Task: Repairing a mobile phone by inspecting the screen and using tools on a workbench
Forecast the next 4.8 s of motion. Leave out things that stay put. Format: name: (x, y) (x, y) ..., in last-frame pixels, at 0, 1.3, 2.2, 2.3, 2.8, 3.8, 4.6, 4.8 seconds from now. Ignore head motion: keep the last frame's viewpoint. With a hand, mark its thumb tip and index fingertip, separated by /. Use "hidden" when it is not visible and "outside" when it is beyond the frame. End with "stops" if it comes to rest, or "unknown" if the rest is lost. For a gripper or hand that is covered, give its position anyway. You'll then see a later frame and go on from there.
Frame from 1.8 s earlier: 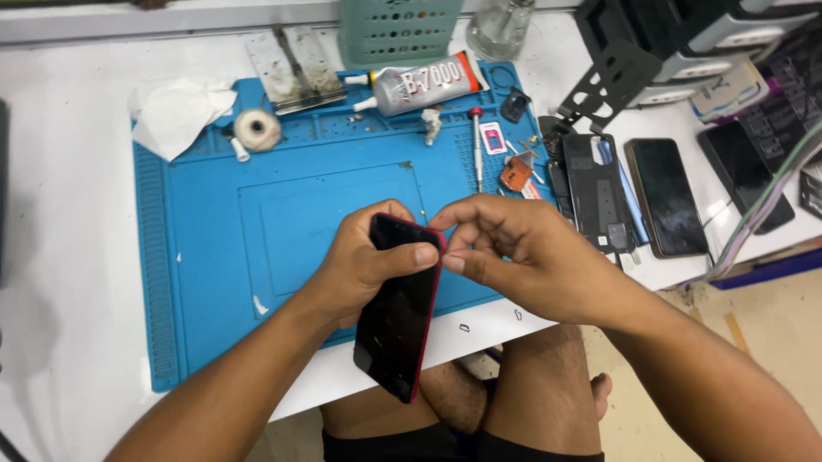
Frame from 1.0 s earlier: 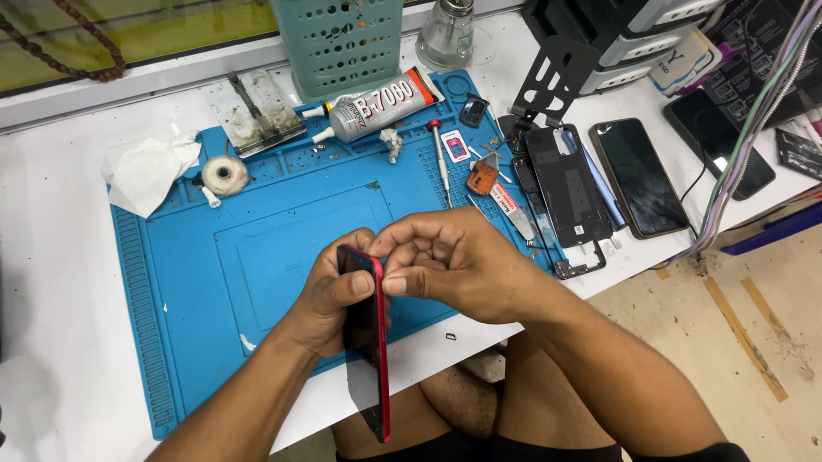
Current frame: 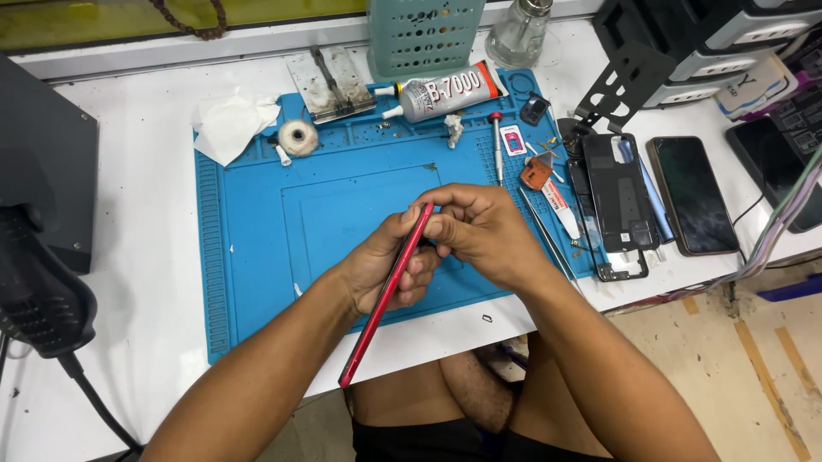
red phone with cracked black screen: (387, 293) (417, 171) (406, 184) (410, 184) (411, 193) (397, 207) (415, 177) (419, 180)
left hand: (416, 205)/(434, 239) (434, 220)/(441, 192) (437, 220)/(435, 205) (437, 224)/(435, 203) (437, 230)/(438, 223) (417, 239)/(414, 226) (440, 216)/(438, 197) (441, 220)/(443, 192)
right hand: (418, 222)/(411, 205) (460, 222)/(480, 178) outside outside (821, 67)/(809, 68) outside/(817, 83) (689, 204)/(678, 194) (526, 247)/(513, 234)

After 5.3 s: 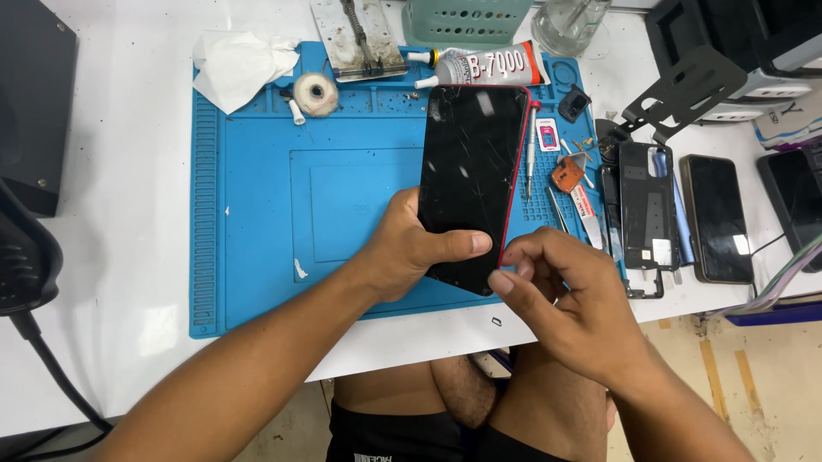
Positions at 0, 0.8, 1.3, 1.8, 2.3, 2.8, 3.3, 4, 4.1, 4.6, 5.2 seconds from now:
red phone with cracked black screen: (471, 187) (463, 178) (468, 185) (469, 183) (479, 185) (494, 192) (494, 193) (464, 187) (467, 187) (491, 199) (490, 201)
left hand: (487, 241)/(485, 215) (496, 225)/(477, 209) (491, 241)/(477, 218) (495, 236)/(478, 214) (490, 238)/(487, 204) (493, 243)/(478, 226) (493, 241)/(478, 224) (468, 234)/(461, 214) (470, 233)/(461, 219) (504, 221)/(480, 231) (496, 218)/(489, 223)
right hand: (497, 277)/(506, 278) (490, 245)/(501, 267) (478, 265)/(498, 296) (493, 252)/(498, 288) (524, 286)/(525, 232) (515, 286)/(532, 230) (510, 284)/(530, 230) (490, 276)/(513, 223) (491, 279)/(517, 223) (518, 288)/(519, 241) (494, 286)/(504, 236)

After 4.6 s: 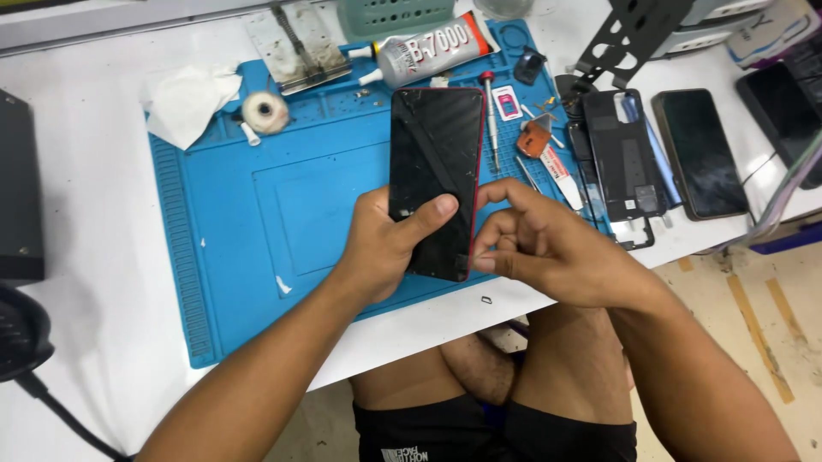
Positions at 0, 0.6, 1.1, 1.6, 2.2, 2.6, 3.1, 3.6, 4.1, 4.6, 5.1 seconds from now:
red phone with cracked black screen: (435, 181) (432, 183) (435, 187) (404, 166) (391, 188) (399, 205) (395, 223) (391, 218) (393, 215) (405, 212) (413, 213)
left hand: (450, 200)/(433, 215) (438, 199)/(439, 205) (429, 193)/(427, 225) (407, 174)/(417, 190) (418, 196)/(409, 173) (425, 216)/(417, 195) (420, 231)/(416, 210) (417, 229)/(413, 208) (419, 223)/(414, 204) (427, 212)/(424, 195) (435, 215)/(430, 195)
right hand: (479, 263)/(471, 216) (451, 266)/(452, 215) (429, 267)/(444, 210) (450, 269)/(433, 237) (550, 237)/(543, 206) outside outside/(820, 9) outside outside outside outside

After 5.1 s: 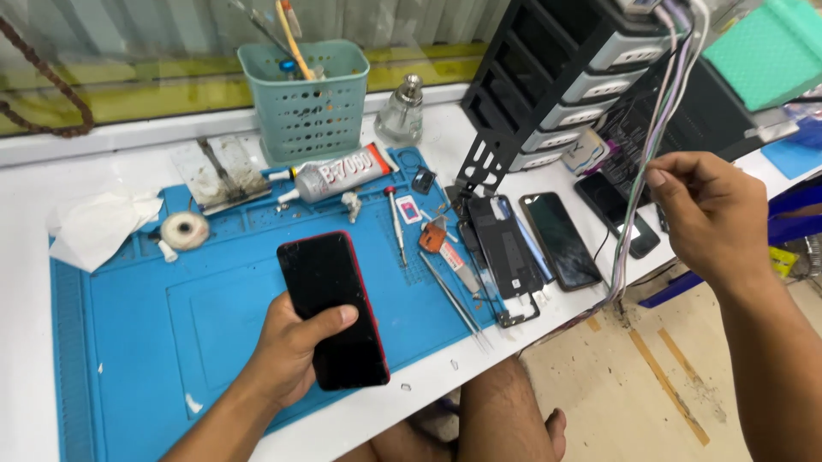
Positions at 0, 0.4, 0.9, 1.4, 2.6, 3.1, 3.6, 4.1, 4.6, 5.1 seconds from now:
red phone with cracked black screen: (333, 311) (338, 309) (344, 314) (350, 321) (356, 333) (350, 346) (337, 354) (333, 345) (333, 314) (351, 329)
left hand: (353, 311)/(348, 292) (357, 315)/(357, 286) (300, 276)/(365, 270) (366, 329)/(368, 302) (375, 351)/(375, 316) (369, 361)/(371, 337) (354, 371)/(363, 349) (355, 351)/(367, 327) (331, 291)/(338, 323) (325, 279)/(339, 273)
right hand: (654, 171)/(652, 171) (441, 321)/(424, 307) (400, 319)/(375, 256) (400, 339)/(374, 251) (389, 356)/(360, 301) (387, 364)/(360, 325) (362, 367)/(354, 347) (354, 349)/(339, 307) (359, 303)/(351, 296) (371, 355)/(367, 306)

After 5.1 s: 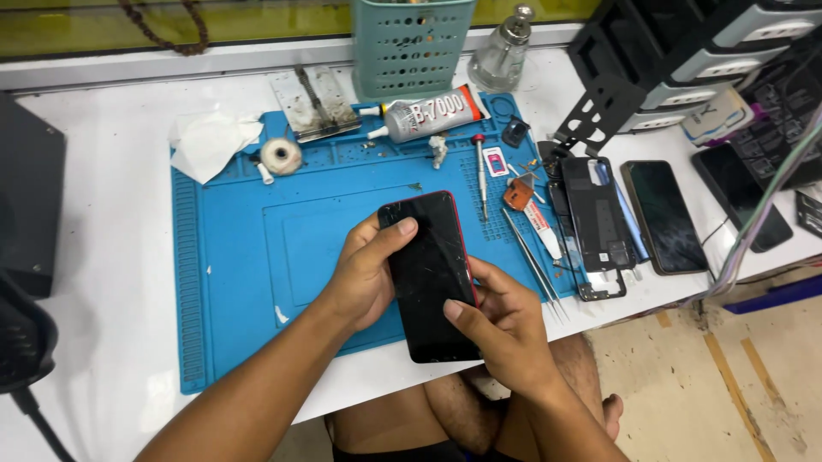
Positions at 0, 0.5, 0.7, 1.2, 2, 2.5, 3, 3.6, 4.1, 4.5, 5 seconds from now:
red phone with cracked black screen: (430, 276) (425, 289) (421, 290) (418, 294) (414, 302) (397, 291) (405, 289) (406, 292) (408, 295) (417, 303) (419, 301)
left hand: (411, 222)/(423, 219) (431, 236)/(419, 229) (431, 241)/(414, 232) (428, 243)/(409, 236) (420, 260)/(402, 248) (407, 274)/(395, 266) (416, 268)/(402, 260) (417, 268)/(403, 261) (420, 268)/(408, 264) (427, 263)/(411, 250) (433, 253)/(412, 240)
right hand: (449, 304)/(448, 256) (439, 318)/(435, 275) (436, 325)/(433, 285) (456, 343)/(453, 286) (788, 112)/(779, 107) (777, 99)/(761, 103) (791, 103)/(774, 106) (782, 114)/(772, 125) (763, 127)/(759, 133) (818, 214)/(818, 208) (647, 343)/(640, 330)

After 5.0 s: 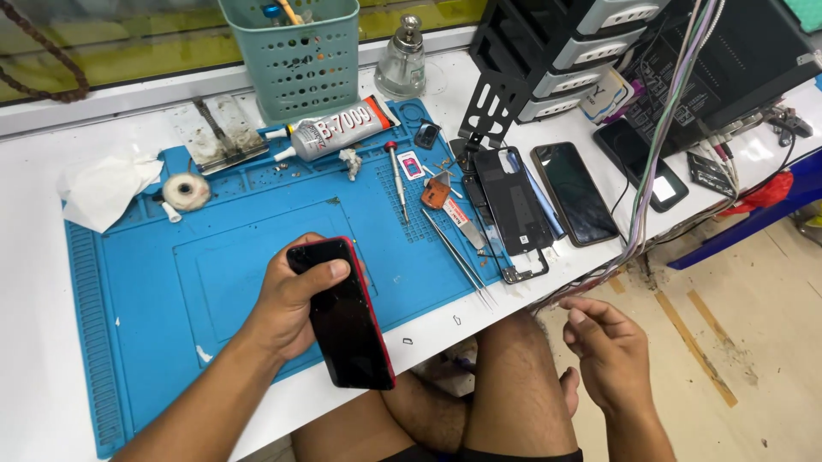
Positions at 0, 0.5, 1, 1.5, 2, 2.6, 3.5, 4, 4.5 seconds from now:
red phone with cracked black screen: (342, 314) (339, 324) (352, 335) (352, 340) (350, 345) (343, 353) (333, 373) (334, 369) (322, 382)
left hand: (347, 266)/(328, 256) (348, 274)/(332, 265) (365, 286)/(358, 270) (365, 288)/(368, 273) (374, 291)/(365, 279) (368, 299)/(361, 283) (359, 318)/(351, 302) (349, 304)/(362, 291) (334, 312)/(355, 302)
right hand: (574, 315)/(568, 304) (498, 317)/(493, 305) (408, 296)/(397, 282) (391, 294)/(377, 237) (391, 297)/(370, 241) (383, 304)/(359, 261) (367, 321)/(357, 295) (353, 309)/(337, 280) (335, 315)/(318, 286)

